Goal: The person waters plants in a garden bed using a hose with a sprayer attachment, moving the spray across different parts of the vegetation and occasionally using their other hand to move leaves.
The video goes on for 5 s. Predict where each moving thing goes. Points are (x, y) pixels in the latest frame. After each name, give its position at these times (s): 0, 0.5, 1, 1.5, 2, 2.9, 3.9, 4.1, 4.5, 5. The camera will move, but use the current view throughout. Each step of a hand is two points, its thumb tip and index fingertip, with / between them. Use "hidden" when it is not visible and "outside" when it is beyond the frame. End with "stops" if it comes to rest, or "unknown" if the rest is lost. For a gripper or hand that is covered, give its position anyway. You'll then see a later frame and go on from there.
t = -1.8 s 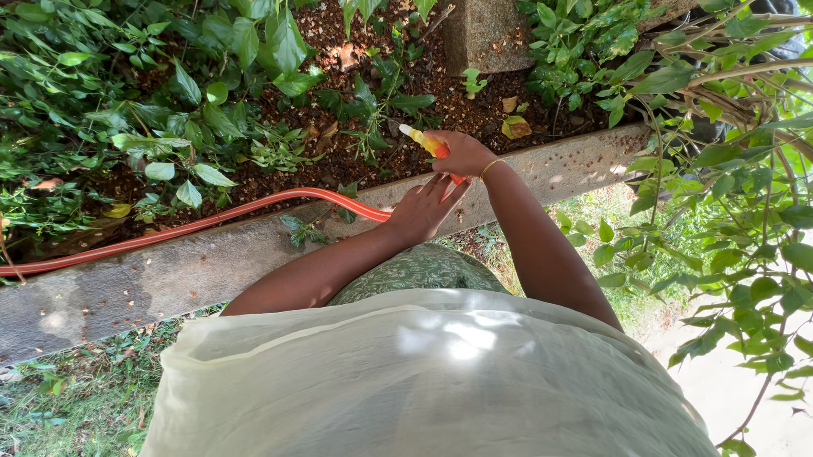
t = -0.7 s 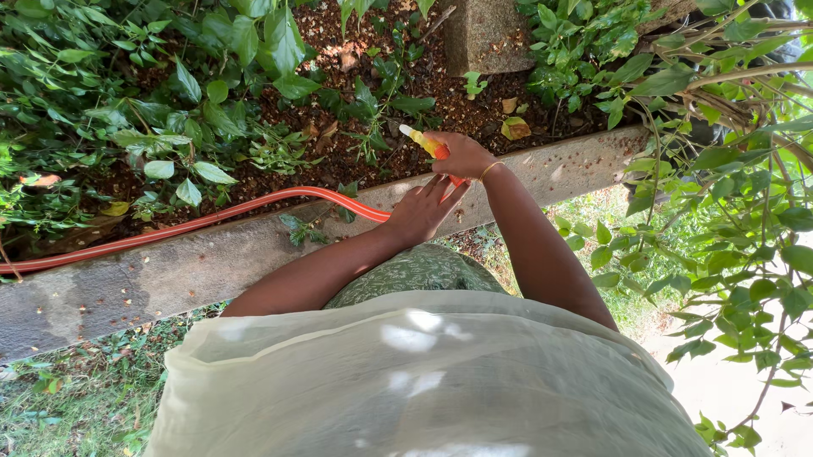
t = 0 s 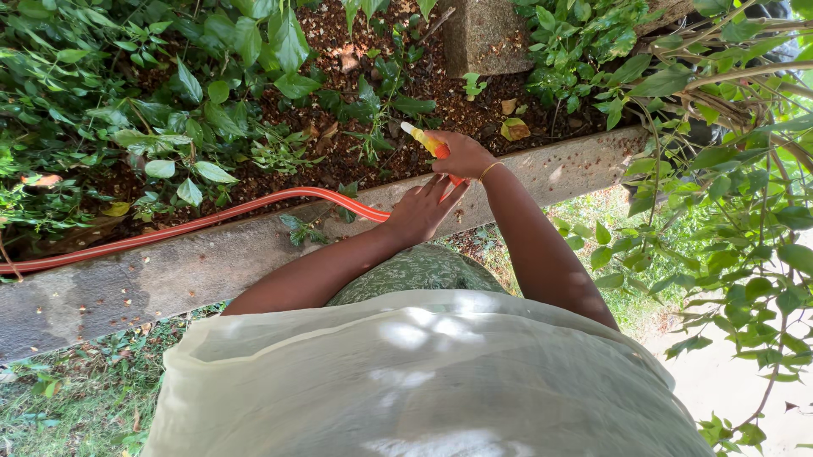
orange garden hose with spray nozzle: (436, 147) (436, 146) (436, 147) (434, 153) (432, 155) (431, 150) (434, 127) (444, 117) (443, 132) (434, 137)
left hand: (436, 215)/(465, 180) (437, 212)/(465, 179) (436, 214)/(465, 180) (436, 219)/(465, 182) (434, 216)/(464, 183) (435, 211)/(463, 178) (419, 197)/(447, 158) (421, 190)/(449, 144) (416, 189)/(445, 143) (420, 197)/(451, 153)
right hand: (436, 168)/(428, 132) (437, 167)/(430, 131) (436, 168)/(429, 132) (435, 171)/(425, 139) (433, 173)/(424, 142) (433, 168)/(423, 135) (430, 142)/(430, 118) (433, 124)/(437, 108) (432, 111)/(431, 106) (418, 126)/(407, 117)

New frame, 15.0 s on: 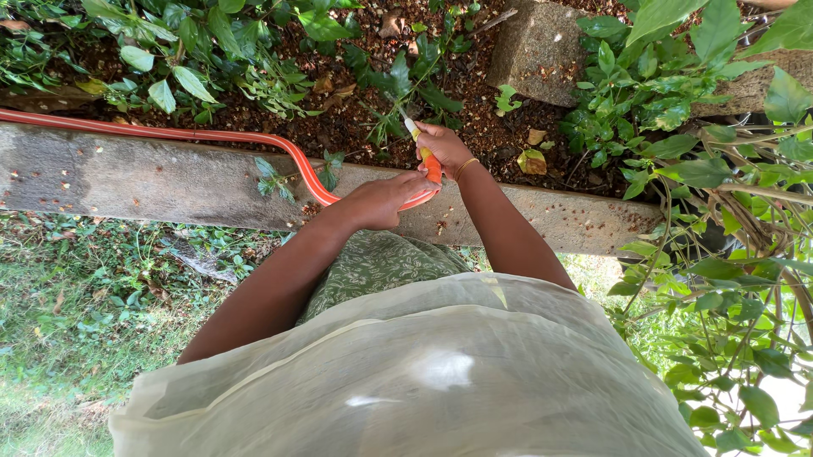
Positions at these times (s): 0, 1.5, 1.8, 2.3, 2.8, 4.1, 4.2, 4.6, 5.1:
orange garden hose with spray nozzle: (431, 163) (430, 166) (430, 166) (430, 165) (430, 167) (450, 153) (451, 152) (450, 142) (457, 130)
left hand: (387, 217)/(438, 186) (385, 216)/(436, 191) (384, 217)/(437, 190) (384, 216)/(435, 190) (386, 218)/(437, 192) (395, 200)/(444, 169) (394, 199)/(443, 175) (420, 185)/(435, 162) (439, 154)/(435, 148)
right hand: (417, 141)/(414, 123) (412, 146)/(405, 129) (412, 145)/(405, 128) (411, 143)/(404, 126) (413, 144)/(406, 126) (451, 124)/(457, 108) (451, 125)/(456, 107) (453, 114)/(461, 97) (463, 100)/(469, 85)

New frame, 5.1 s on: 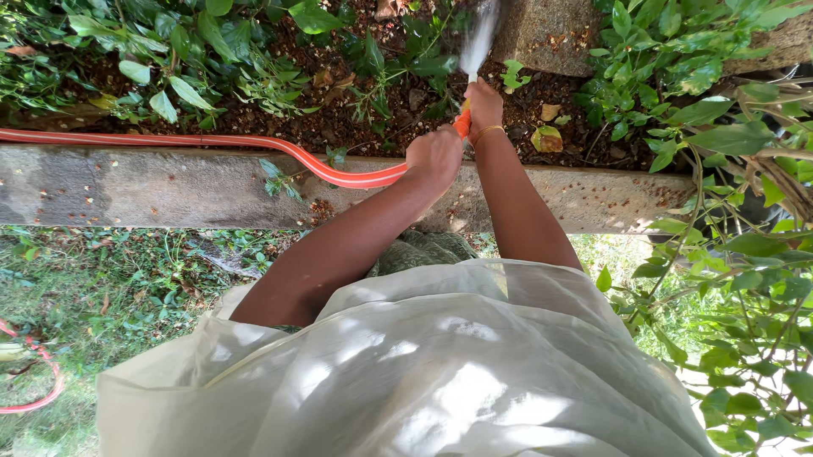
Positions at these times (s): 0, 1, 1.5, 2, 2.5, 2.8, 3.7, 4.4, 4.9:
orange garden hose with spray nozzle: (464, 122) (472, 118) (552, 129) (601, 143) (611, 148) (605, 151) (593, 151) (588, 155) (584, 156)
left hand: (447, 148)/(442, 143) (460, 139)/(453, 138) (530, 146)/(523, 140) (582, 159)/(575, 153) (586, 161)/(581, 157) (584, 163)/(578, 158) (575, 166)/(567, 160) (571, 169)/(560, 164) (568, 169)/(560, 164)
right hand: (468, 91)/(474, 74) (480, 81)/(487, 65) (586, 106)/(605, 101) (632, 124)/(627, 123) (643, 134)/(629, 134) (639, 138)/(629, 133) (632, 135)/(639, 131) (624, 141)/(626, 136) (622, 141)/(624, 133)

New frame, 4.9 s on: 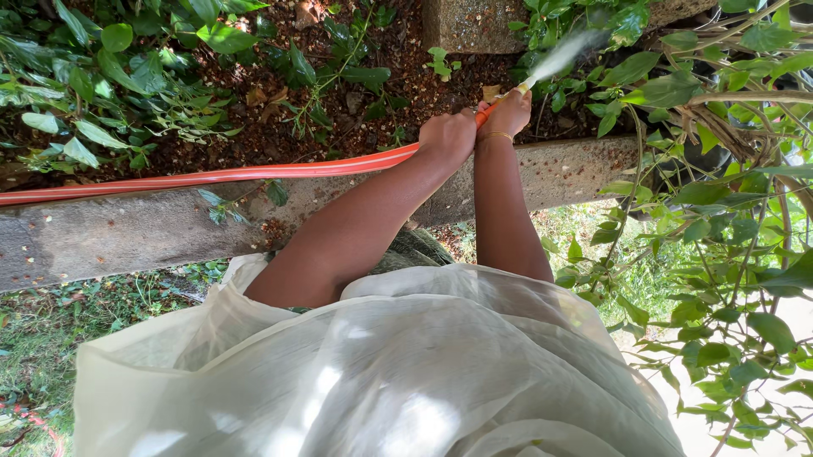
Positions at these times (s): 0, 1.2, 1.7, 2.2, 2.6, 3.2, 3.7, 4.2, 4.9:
orange garden hose with spray nozzle: (485, 113) (480, 120) (494, 132) (508, 149) (500, 146) (479, 126) (475, 130) (472, 129) (468, 128)
left hand: (468, 128)/(461, 124) (457, 135)/(453, 133) (474, 144)/(471, 141) (491, 157)/(484, 157) (480, 156)/(475, 154) (460, 144)/(456, 144) (456, 148)/(451, 143) (452, 144)/(447, 142) (446, 141)/(444, 131)
right hand: (519, 91)/(521, 83) (513, 98)/(514, 96) (527, 115)/(537, 111) (544, 135)/(549, 132) (531, 131)/(537, 126) (508, 101)/(512, 94) (505, 114)/(512, 106) (504, 112)/(513, 106) (503, 107)/(516, 99)

